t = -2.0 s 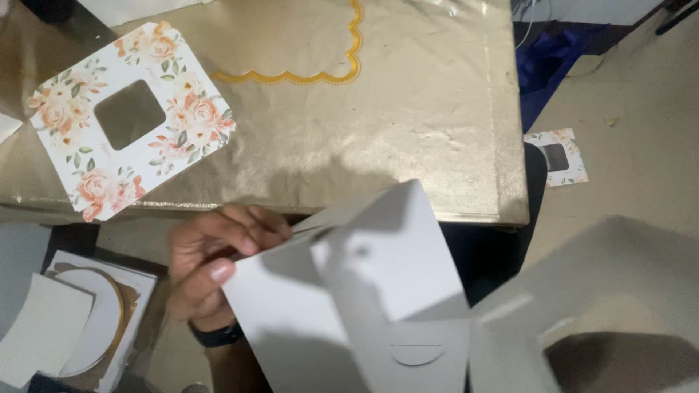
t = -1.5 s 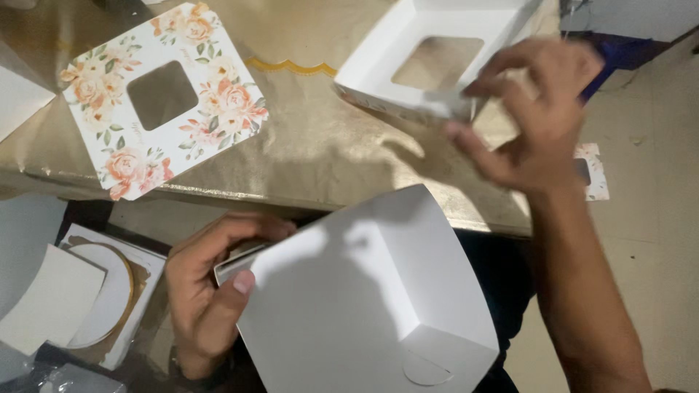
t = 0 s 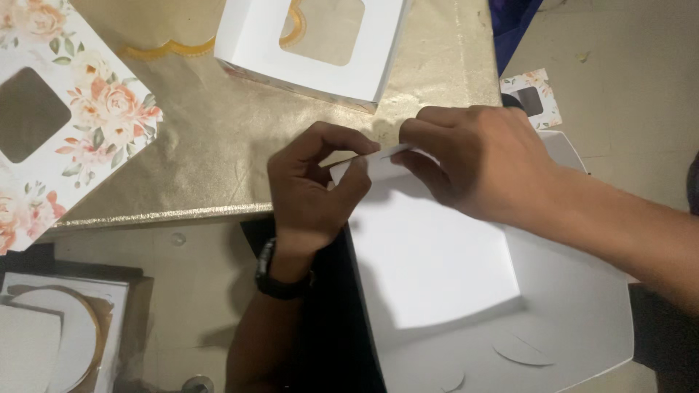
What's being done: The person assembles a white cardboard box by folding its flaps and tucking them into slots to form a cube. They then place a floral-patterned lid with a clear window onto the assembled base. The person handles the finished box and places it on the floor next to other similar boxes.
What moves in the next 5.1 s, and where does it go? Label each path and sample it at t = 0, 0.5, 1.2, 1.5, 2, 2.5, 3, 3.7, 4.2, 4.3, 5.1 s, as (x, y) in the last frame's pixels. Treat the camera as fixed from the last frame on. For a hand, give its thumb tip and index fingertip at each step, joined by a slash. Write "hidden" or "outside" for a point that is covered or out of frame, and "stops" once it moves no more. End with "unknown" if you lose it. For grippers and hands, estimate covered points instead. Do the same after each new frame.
white cardboard box base: (481, 273) (481, 263) (455, 254) (429, 200) (487, 195) (532, 187) (523, 180) (523, 167) (504, 167) (501, 165) (494, 171)
left hand: (360, 156)/(360, 141) (362, 168)/(356, 161) (337, 175)/(313, 199) (347, 154)/(320, 187) (483, 74)/(493, 31) (419, 98)/(401, 101) (397, 116)/(387, 124) (395, 124)/(387, 123) (375, 108)/(363, 112) (376, 111)/(364, 113) (373, 123)/(363, 128)
right hand: (400, 161)/(419, 155) (421, 150)/(418, 136) (428, 135)/(407, 118) (481, 117)/(476, 95) (543, 45)/(557, 20) (443, 82)/(452, 67) (406, 137)/(401, 127) (396, 133)/(406, 131) (375, 140)/(373, 133) (375, 139)/(378, 132) (372, 146)/(372, 147)

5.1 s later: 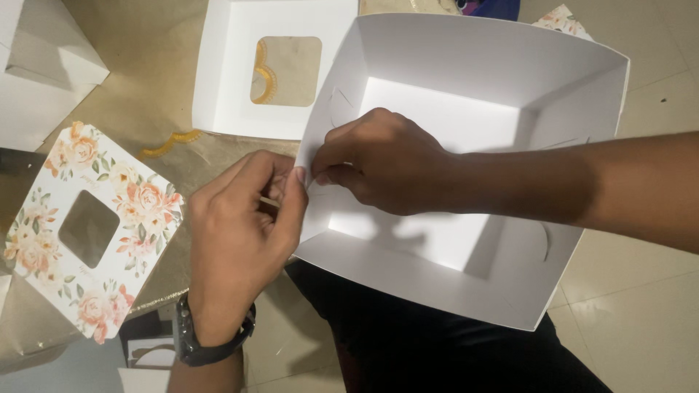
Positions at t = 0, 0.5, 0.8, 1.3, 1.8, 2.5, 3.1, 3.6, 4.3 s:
white cardboard box base: (453, 169) (453, 160) (439, 170) (443, 174) (449, 97) (516, 114) (451, 182) (435, 173) (398, 87)
left hand: (299, 169)/(293, 175) (293, 171)/(283, 179) (298, 178)/(290, 194) (295, 184)/(285, 199) (304, 162)/(315, 180) (388, 165)/(358, 127) (344, 150)/(321, 157) (351, 170)/(323, 173) (345, 211)/(297, 222)
right hand: (322, 180)/(322, 180) (318, 172)/(318, 170) (329, 193)/(327, 185) (333, 189)/(318, 187) (354, 295)/(399, 223) outside outside (667, 163)/(695, 127) (623, 222)/(657, 197)

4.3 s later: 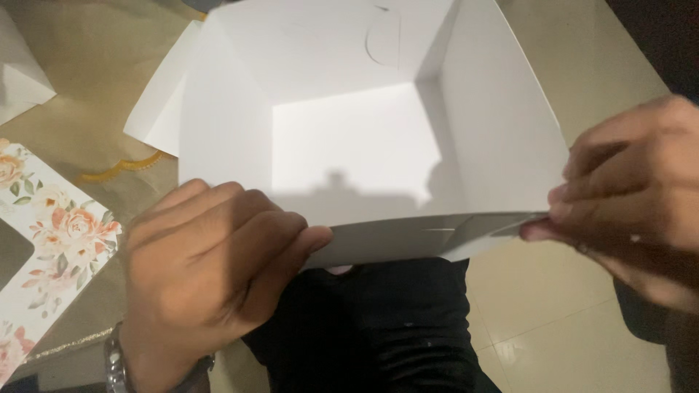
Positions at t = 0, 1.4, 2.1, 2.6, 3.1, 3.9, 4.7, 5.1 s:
white cardboard box base: (366, 136) (320, 176) (317, 173) (310, 173) (303, 190) (315, 203) (361, 152) (369, 152)
left hand: (326, 229)/(287, 237) (366, 247)/(347, 254) (367, 246)/(356, 243) (359, 256)/(351, 247) (360, 288)/(360, 277) (374, 294)/(373, 287) (313, 254)/(295, 239) (330, 247)/(314, 215)
right hand: (532, 242)/(548, 219) (410, 259)/(430, 245) (420, 252)/(415, 233) (425, 257)/(410, 240) (420, 270)/(424, 264) (451, 292)/(450, 285) (515, 168)/(509, 141) (424, 209)/(422, 183)

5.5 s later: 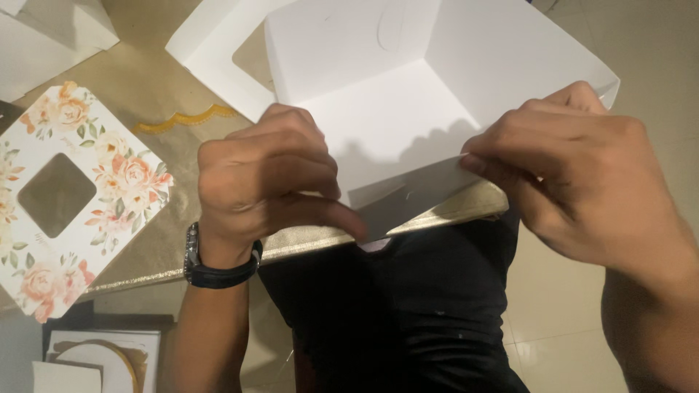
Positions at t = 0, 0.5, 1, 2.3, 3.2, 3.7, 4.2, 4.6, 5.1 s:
white cardboard box base: (426, 115) (412, 136) (349, 137) (448, 303) (470, 303) (474, 302) (465, 303) (460, 303) (421, 308)
left hand: (353, 238)/(332, 195) (358, 278)/(335, 225) (487, 221)/(476, 193) (412, 227)/(436, 201) (392, 238)/(396, 215) (394, 247)/(411, 231) (380, 247)/(391, 236) (368, 252)/(381, 232) (362, 244)/(372, 233)
right hand: (477, 166)/(480, 166) (474, 174)/(477, 178) (491, 180)/(488, 134) (540, 240)/(520, 214) (531, 210)/(533, 197) (526, 199)/(527, 190) (516, 194)/(512, 177) (488, 199)/(486, 190) (460, 213)/(451, 207)

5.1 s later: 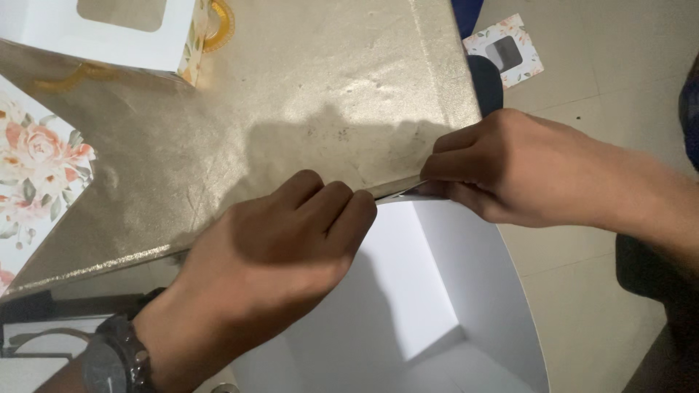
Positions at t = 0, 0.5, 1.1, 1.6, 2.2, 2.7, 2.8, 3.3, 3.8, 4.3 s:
white cardboard box base: (399, 306) (393, 313) (388, 235) (337, 121) (369, 161) (490, 228) (538, 220) (499, 172) (436, 97) (422, 62)
left hand: (329, 235)/(340, 224) (322, 258)/(335, 224) (236, 173)/(236, 151) (145, 44)/(142, 49) (190, 204)/(184, 174) (360, 134)/(358, 53) (415, 103)/(402, 47) (421, 219)/(449, 177) (416, 196)/(365, 189) (420, 152)/(371, 154)
right hand: (443, 191)/(432, 184) (423, 209)/(434, 200) (569, 53)/(584, 49) (503, 182)/(533, 146) (558, 134)/(554, 90) (579, 68)/(562, 41) (563, 68)/(540, 48) (500, 140)/(472, 92) (565, 244)/(596, 197) (552, 171)/(635, 123)

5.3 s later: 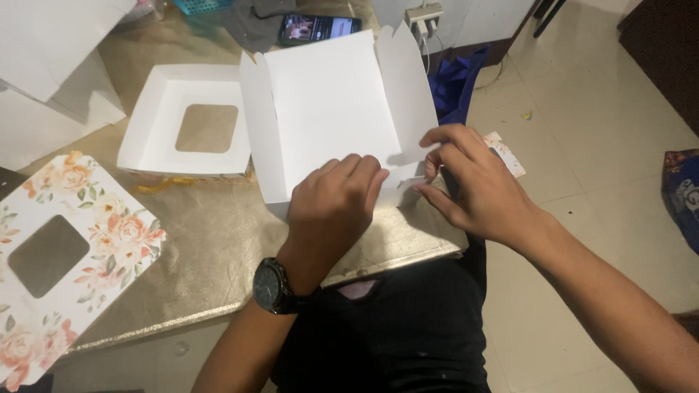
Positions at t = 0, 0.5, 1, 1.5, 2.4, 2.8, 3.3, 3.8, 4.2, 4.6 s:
white cardboard box base: (339, 120) (342, 114) (337, 119) (336, 118) (336, 121) (334, 122) (335, 121) (330, 123) (343, 127) (363, 131)
left hand: (388, 172)/(369, 174) (382, 175)/(366, 177) (375, 186)/(365, 183) (373, 184)/(365, 181) (380, 175)/(365, 179) (380, 180)/(366, 183) (377, 182)/(365, 185) (380, 192)/(392, 176) (371, 190)/(344, 193) (324, 211)/(308, 206)
right hand: (417, 191)/(436, 171) (416, 189)/(421, 176) (412, 188)/(409, 182) (427, 181)/(422, 168) (424, 186)/(427, 177) (411, 193)/(408, 189) (411, 197)/(402, 196) (410, 203)/(403, 201) (445, 185)/(449, 181) (506, 145)/(500, 124)

